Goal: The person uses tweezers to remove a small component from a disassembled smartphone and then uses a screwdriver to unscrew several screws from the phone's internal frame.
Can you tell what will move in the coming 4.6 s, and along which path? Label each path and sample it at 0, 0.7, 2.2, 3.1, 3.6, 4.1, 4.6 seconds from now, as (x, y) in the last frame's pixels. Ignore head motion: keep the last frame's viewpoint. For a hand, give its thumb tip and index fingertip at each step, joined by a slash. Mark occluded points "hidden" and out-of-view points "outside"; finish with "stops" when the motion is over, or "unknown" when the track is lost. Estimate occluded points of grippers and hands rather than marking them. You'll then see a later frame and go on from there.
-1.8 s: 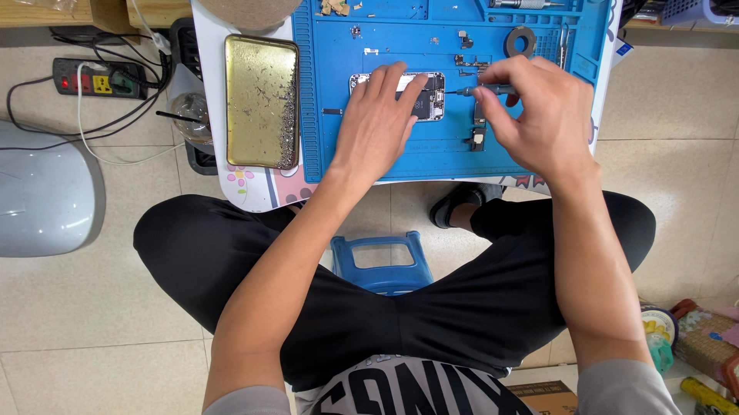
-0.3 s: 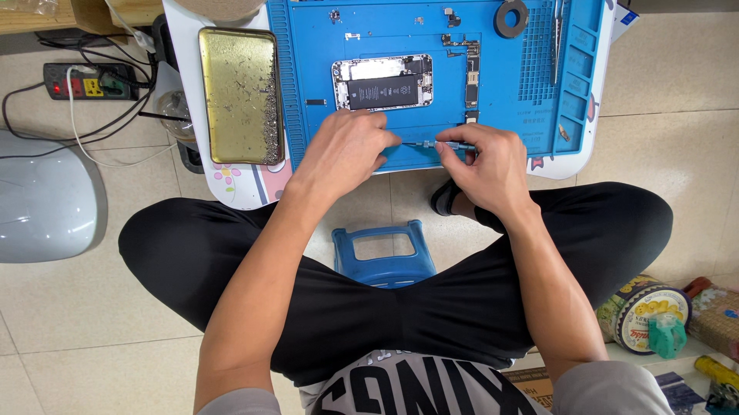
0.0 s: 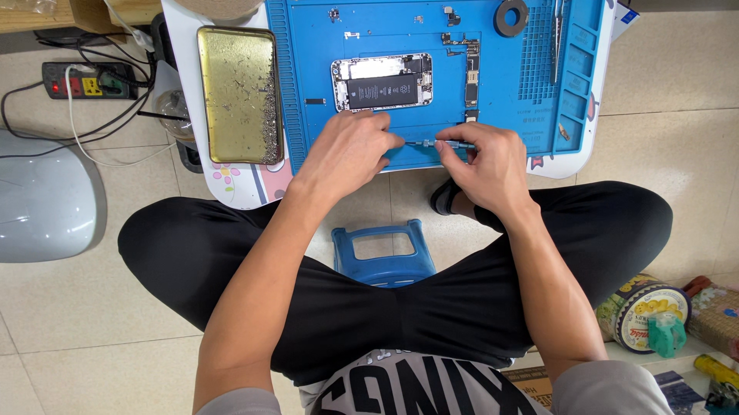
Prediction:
blue precision screwdriver: (447, 144) (457, 140) (465, 66) (462, 71) stops
left hand: (385, 162)/(392, 149) (394, 154)/(392, 146) (380, 101)/(402, 85) stops
right hand: (442, 141)/(438, 137) (449, 138)/(448, 136) (449, 61)/(460, 62) (446, 67)/(457, 68) stops

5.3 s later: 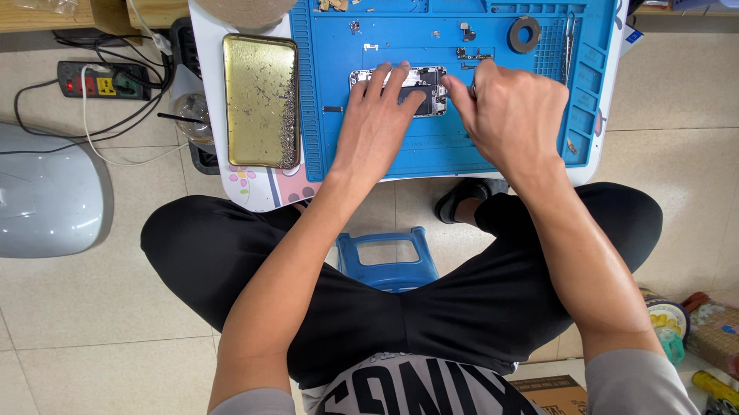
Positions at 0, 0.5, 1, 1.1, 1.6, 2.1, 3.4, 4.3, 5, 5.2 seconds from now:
left hand: (395, 111)/(417, 95) (390, 112)/(414, 95) (399, 123)/(433, 91) stops
right hand: (445, 77)/(491, 99) (450, 86)/(489, 88) (451, 80)/(472, 81) (451, 75)/(467, 79) (450, 84)/(443, 85) (454, 64)/(497, 85) (467, 92)/(453, 69) (447, 78)/(465, 53) (452, 84)/(458, 66) (456, 79)/(464, 65)

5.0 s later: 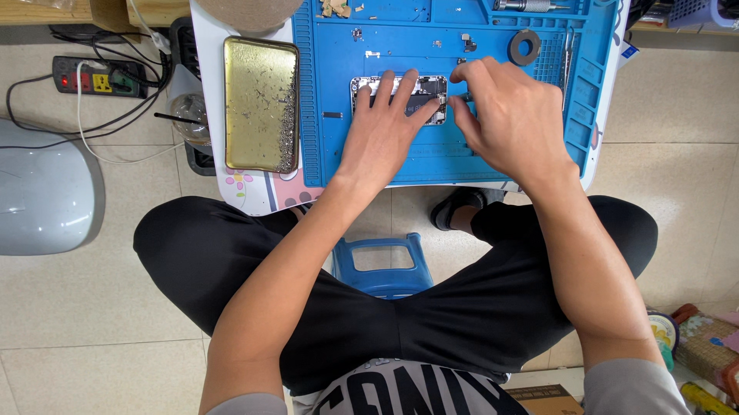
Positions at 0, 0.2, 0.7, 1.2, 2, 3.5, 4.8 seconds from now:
blue precision screwdriver: (465, 98) (473, 98) (513, 88) (479, 180) (463, 175) (464, 178) (488, 163)
left hand: (401, 126)/(434, 98) (399, 127)/(435, 98) (391, 129)/(425, 81) (392, 125)/(433, 80) (412, 127)/(431, 86) (424, 159)/(419, 153) (435, 122)/(430, 121)
right hand: (454, 94)/(461, 77) (458, 90)/(467, 76) (519, 86)/(517, 72) (482, 183)/(477, 169) (467, 178)/(464, 166) (465, 180)/(462, 172) (486, 166)/(489, 155)

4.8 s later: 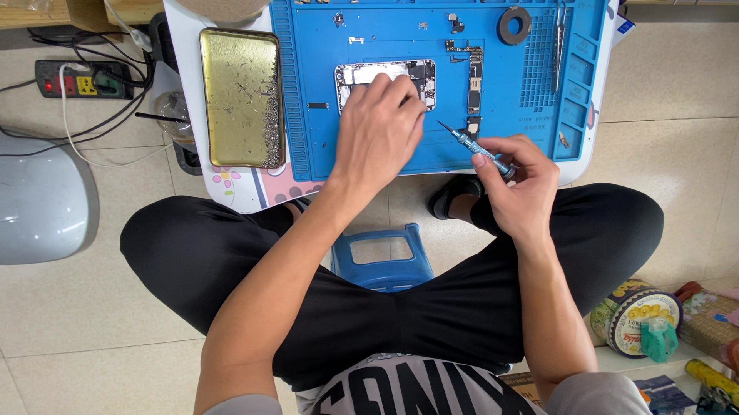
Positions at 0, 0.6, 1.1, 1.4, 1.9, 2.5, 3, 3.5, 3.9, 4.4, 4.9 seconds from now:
blue precision screwdriver: (478, 150) (479, 59) (467, 64) (465, 63) (465, 62) (466, 62) (476, 63) (477, 65) (476, 65) (474, 66) (471, 69)
left hand: (422, 110)/(416, 109) (407, 112)/(409, 76) stops
right hand: (476, 153)/(478, 142) (476, 49)/(473, 56) (459, 55)/(461, 56) (452, 56)/(455, 56) (451, 56)/(455, 56) (459, 49)/(458, 56) (489, 43)/(481, 55) (489, 43)/(480, 56) (489, 43)/(480, 58) (485, 44)/(476, 56) (479, 49)/(470, 62)

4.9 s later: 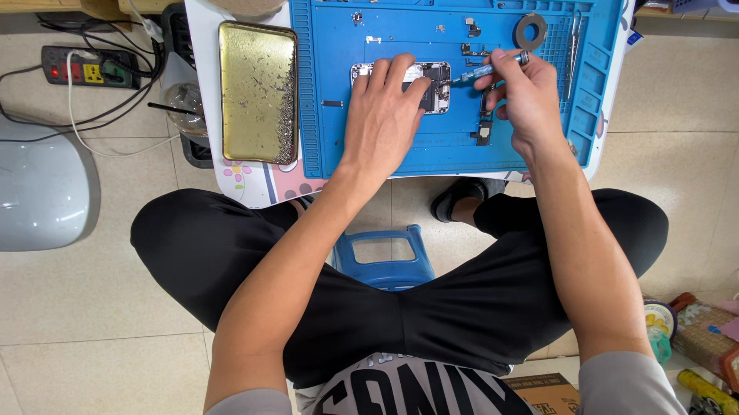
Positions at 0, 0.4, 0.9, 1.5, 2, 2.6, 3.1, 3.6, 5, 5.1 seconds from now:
blue precision screwdriver: (486, 70) (479, 76) (478, 79) (474, 84) (471, 87) (487, 75) (491, 76) (490, 78) (491, 75) (497, 73)
left hand: (419, 111)/(423, 79) (422, 114)/(421, 80) (414, 121)/(415, 97) (417, 106)/(425, 102) (413, 109)/(412, 112) (418, 107)/(419, 102) (397, 130)/(404, 144) (409, 135)/(418, 148) (413, 114)/(418, 110) (414, 99)/(417, 95)
right hand: (496, 51)/(486, 64) (492, 56)/(483, 68) (486, 61)/(476, 72) (477, 67)/(469, 80) (477, 67)/(467, 82) (499, 56)/(487, 67) (501, 56)/(489, 67) (499, 58)/(487, 71) (504, 55)/(491, 68) (511, 51)/(500, 69)

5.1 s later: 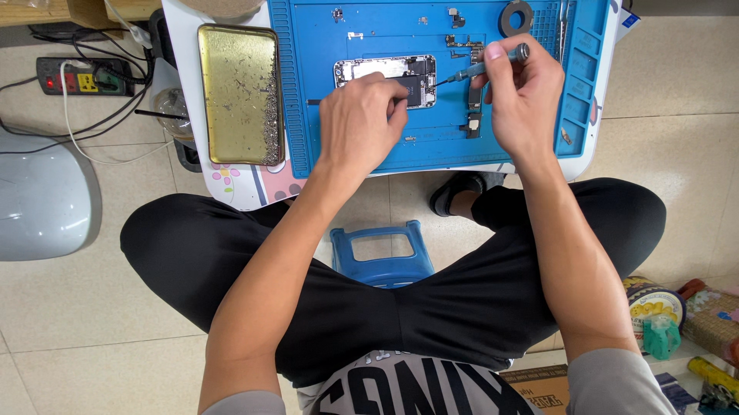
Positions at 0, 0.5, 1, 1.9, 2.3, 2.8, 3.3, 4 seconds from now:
blue precision screwdriver: (480, 68) (473, 71) (466, 72) (447, 81) (451, 79) (456, 77) (461, 74) (455, 77)
left hand: (400, 98)/(403, 93) (408, 110)/(409, 69) (407, 108)/(421, 77) (392, 117)/(425, 81) stops
right hand: (493, 46)/(484, 64) (459, 63)/(472, 66) (454, 64)/(466, 65) (446, 53)/(493, 69) (432, 78)/(480, 71) (445, 69)/(451, 56) (438, 70)/(459, 55) (450, 76)/(446, 55)

